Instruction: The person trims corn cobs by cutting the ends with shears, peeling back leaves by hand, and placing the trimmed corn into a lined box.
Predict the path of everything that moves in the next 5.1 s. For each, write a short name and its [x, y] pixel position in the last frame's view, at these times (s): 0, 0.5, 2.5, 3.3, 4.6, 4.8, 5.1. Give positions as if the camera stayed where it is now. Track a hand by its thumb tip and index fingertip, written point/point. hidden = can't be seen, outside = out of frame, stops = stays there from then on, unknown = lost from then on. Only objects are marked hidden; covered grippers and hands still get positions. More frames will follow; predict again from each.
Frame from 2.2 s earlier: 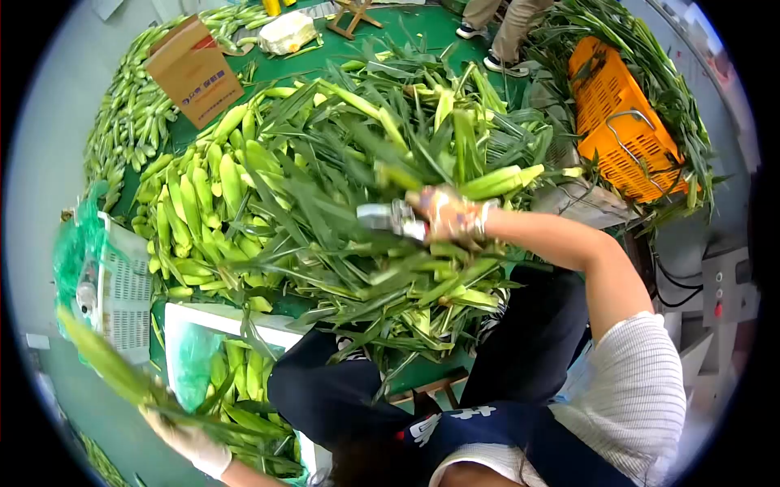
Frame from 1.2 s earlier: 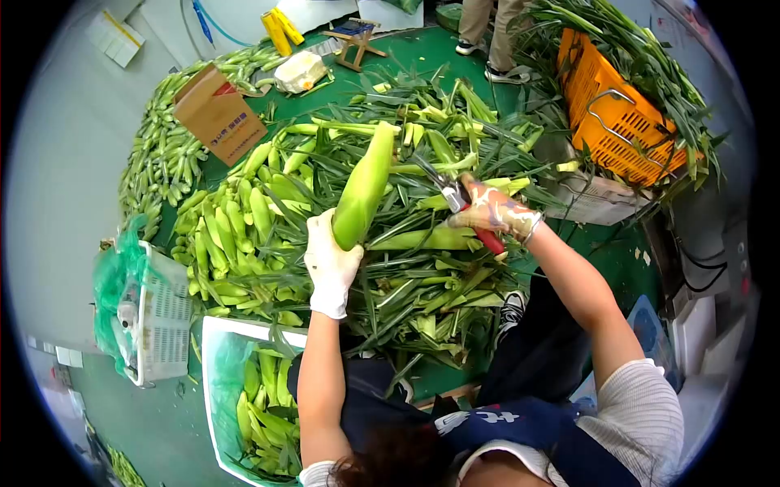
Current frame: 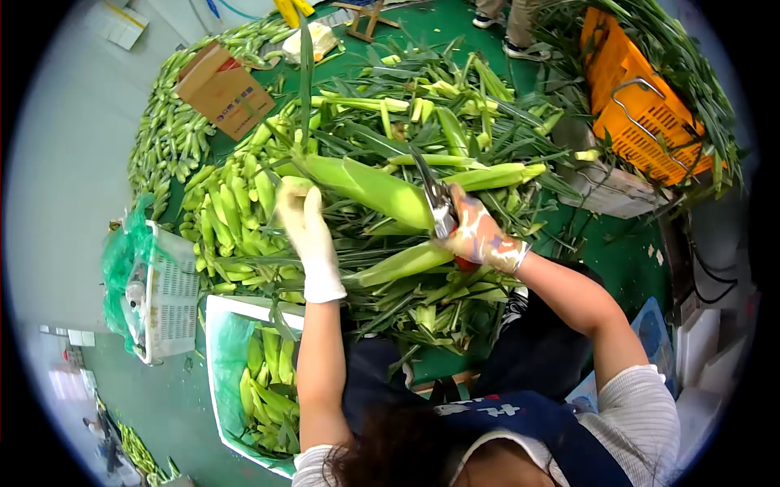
red-handled shears: [442, 217] [461, 126] [434, 230] [409, 232] [469, 233] [502, 207] [491, 195]
green ear of corn: [366, 187] [311, 235] hidden hidden hidden hidden hidden
green ear of corn: hidden hidden hidden hidden [411, 202] [385, 192] [431, 174]
left hand: [315, 191]/[302, 181] [277, 187]/[291, 190] [250, 167]/[234, 173] [276, 316]/[274, 322] [397, 233]/[402, 193] [376, 207]/[387, 179] [401, 185]/[406, 155]
right hand: [432, 233]/[442, 202] [460, 120]/[480, 103] [421, 255]/[424, 226] [399, 251]/[396, 227] [468, 248]/[477, 224] [480, 227]/[489, 206] [463, 211]/[482, 178]

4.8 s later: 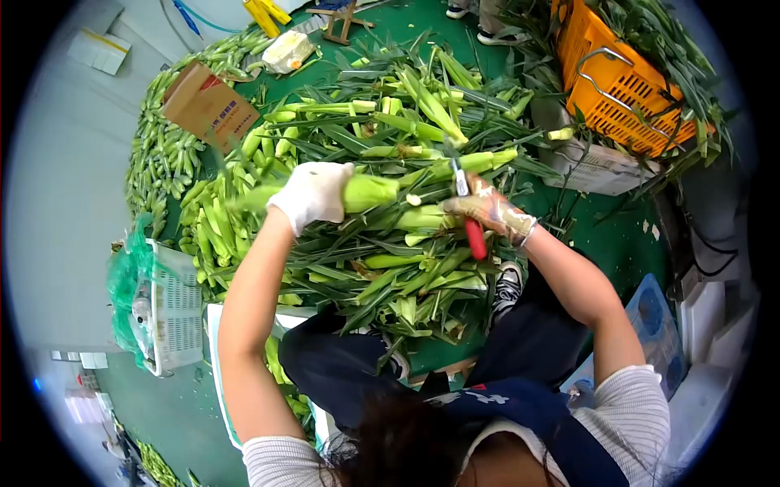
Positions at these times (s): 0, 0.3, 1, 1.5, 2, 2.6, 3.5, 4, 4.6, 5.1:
red-handled shears: [464, 195] [448, 184] [404, 233] [423, 153] [443, 174] [416, 220] [405, 259] [421, 217] [419, 230] [415, 219]
green ear of corn: [347, 192] [383, 172] [358, 231] [337, 217] [347, 195] [382, 205] [351, 244] [359, 253] [370, 235] [130, 244]
left hand: [339, 207]/[349, 180] [354, 184]/[355, 156] [273, 194]/[273, 195] [243, 201]/[254, 201] [343, 191]/[330, 183] [361, 235]/[347, 207] [345, 264]/[369, 231] [359, 270]/[363, 231] [359, 243]/[352, 219] [102, 297]/[113, 291]
right hand: [441, 217]/[452, 195] [418, 203]/[439, 169] [407, 248]/[409, 226] [408, 164]/[432, 147] [407, 190]/[424, 170] [403, 244]/[411, 198] [396, 289]/[394, 259] [391, 245]/[399, 221] [400, 253]/[410, 203] [403, 242]/[407, 223]

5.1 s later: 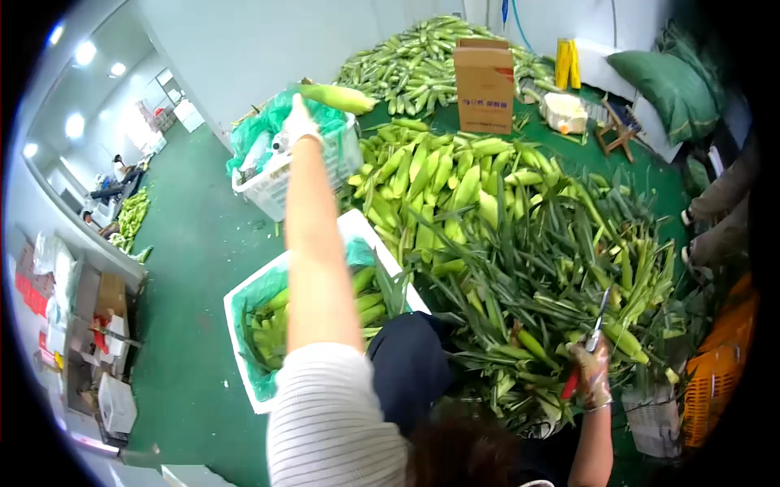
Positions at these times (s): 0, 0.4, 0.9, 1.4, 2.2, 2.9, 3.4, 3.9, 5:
red-handled shears: [591, 343] [582, 337] [567, 330] [552, 351] [441, 336] [277, 289] [220, 298] [201, 179] [256, 78]
lined white foam box: [311, 310] [311, 310] [318, 316] [328, 301] [315, 316] stops
green ear of corn: [338, 97] hidden hidden hidden hidden hidden hidden [257, 98] [264, 95]
left hand: [303, 102]/[314, 110] [322, 250]/[325, 252] [337, 358]/[334, 363] [333, 361]/[330, 365] outside [131, 469]/[137, 477] [98, 284]/[102, 285] [164, 202]/[167, 204] [219, 187]/[219, 192]
right hand: [571, 348]/[583, 340] [567, 338]/[576, 336] [559, 336]/[586, 319] [546, 350]/[565, 336] [393, 312]/[402, 304] [265, 289]/[274, 294] [214, 304]/[215, 308] [195, 180]/[204, 183] [250, 82]/[260, 85]

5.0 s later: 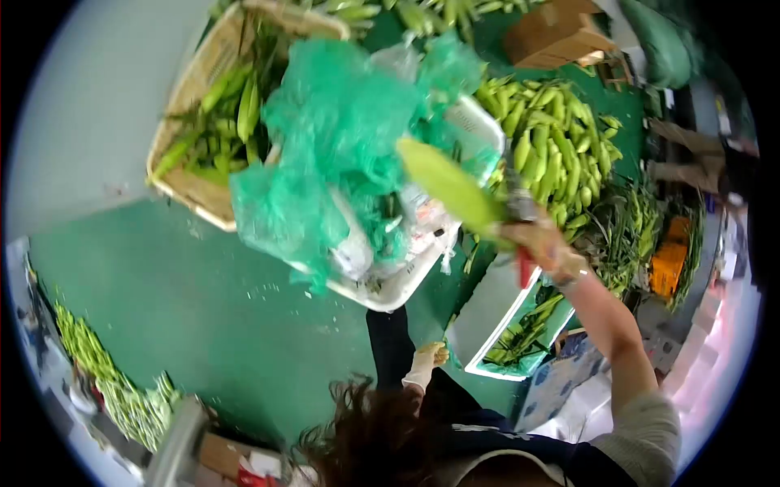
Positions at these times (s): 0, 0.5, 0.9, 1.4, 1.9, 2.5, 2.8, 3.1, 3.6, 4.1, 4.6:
red-handled shears: [519, 213] [587, 417] [544, 466] [501, 475] [526, 468] [617, 413] [633, 359] [637, 322] [620, 290] [629, 289] [642, 295]
lined white foam box: [518, 323] [518, 323] [518, 323] [518, 323] [518, 323] [518, 323] [518, 323] [532, 312] [502, 305] [545, 316] [545, 316]
green ear of corn: hidden hidden hidden hidden hidden hidden hidden hidden hidden [559, 319] [647, 290]
left hand: [437, 344]/[442, 345] [462, 351]/[468, 349] [470, 401]/[463, 395] [475, 428]/[473, 427] [523, 412]/[521, 413] [533, 409]/[533, 409] [540, 379]/[541, 380] [567, 339]/[568, 340] [534, 306]/[530, 305] [562, 329]/[551, 324] [653, 289]/[651, 283]
right hand: [490, 220]/[491, 201] [567, 446]/[587, 398] [535, 466]/[541, 462] [502, 474]/[499, 472] [528, 466]/[524, 466] [612, 416]/[616, 411] [630, 363]/[635, 352] [635, 328]/[636, 317] [616, 296]/[618, 283] [624, 292]/[629, 285] [639, 301]/[642, 290]

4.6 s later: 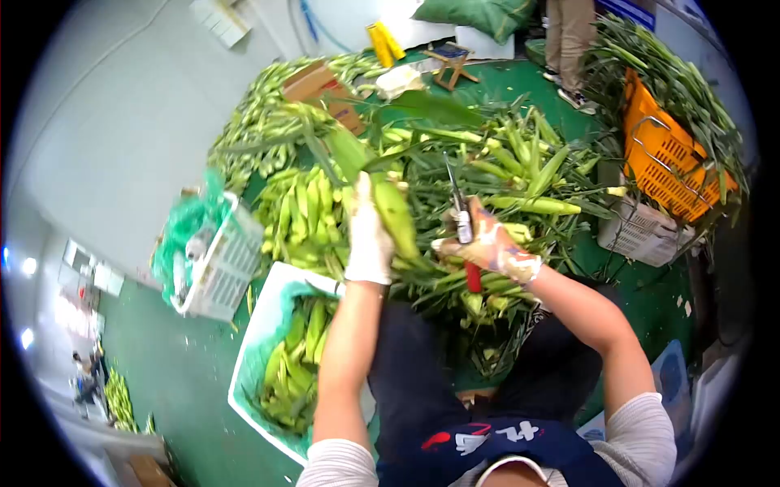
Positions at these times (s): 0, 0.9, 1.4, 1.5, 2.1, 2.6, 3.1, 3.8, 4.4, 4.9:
red-handled shears: [464, 228] [479, 245] [485, 216] [486, 218] [513, 193] [558, 141] [481, 229] [523, 211] [532, 186] [497, 220]
green ear of corn: [380, 195] [419, 200] [436, 189] [431, 189] [446, 198] [411, 205] [450, 198] [446, 229] [391, 220] hidden
left hand: [363, 174]/[381, 173] [351, 200]/[363, 201] [372, 192]/[380, 199] [367, 187]/[377, 192] [387, 177]/[404, 183] [358, 182]/[371, 194] [467, 197]/[454, 192] [456, 239]/[461, 219] [376, 186]/[382, 186] [288, 191]/[294, 181]
right hand: [439, 246]/[462, 219] [464, 260]/[490, 232] [475, 231]/[490, 207] [479, 226]/[493, 214] [488, 200]/[502, 186] [535, 138]/[547, 137] [463, 242]/[480, 220] [511, 223]/[517, 234] [527, 192]/[519, 206] [491, 233]/[489, 237]

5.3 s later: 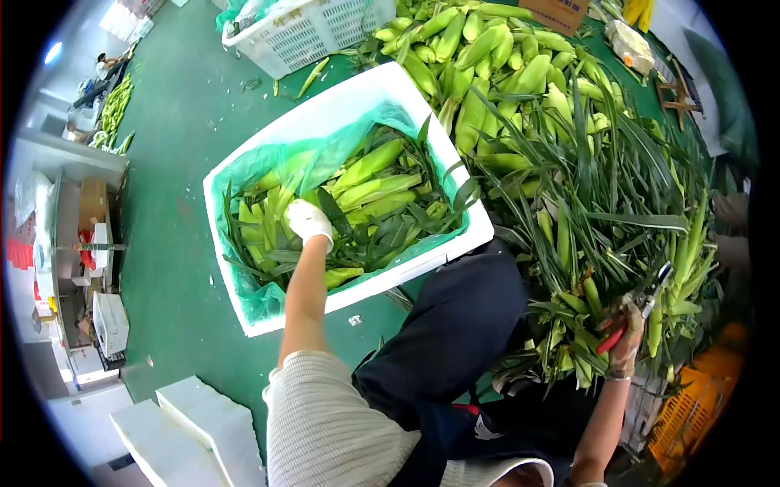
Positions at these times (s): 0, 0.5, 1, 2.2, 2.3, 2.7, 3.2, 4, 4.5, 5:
red-handled shears: [639, 307] [619, 318] [666, 307] [676, 312] [677, 305] [650, 317] [684, 320] [681, 318] [637, 311] [661, 323]
green ear of corn: [290, 185] [476, 81] [692, 259] [651, 252] [640, 246] [647, 265] [651, 304] [644, 266] [631, 285] [614, 106]
left hand: [308, 210]/[298, 205] [463, 133]/[461, 54] [674, 260]/[697, 245] [686, 200]/[678, 204] [675, 216]/[667, 199] [649, 285]/[658, 261] [666, 315]/[659, 297] [679, 195]/[678, 213] [676, 234]/[665, 232] [591, 52]/[574, 67]
right hand: [633, 308]/[623, 299] [601, 320]/[634, 286] [657, 313]/[678, 298] [675, 303]/[674, 293] [669, 303]/[683, 304] [639, 335]/[656, 300] [671, 323]/[661, 327] [678, 314]/[686, 304] [629, 329]/[634, 304] [646, 319]/[654, 314]

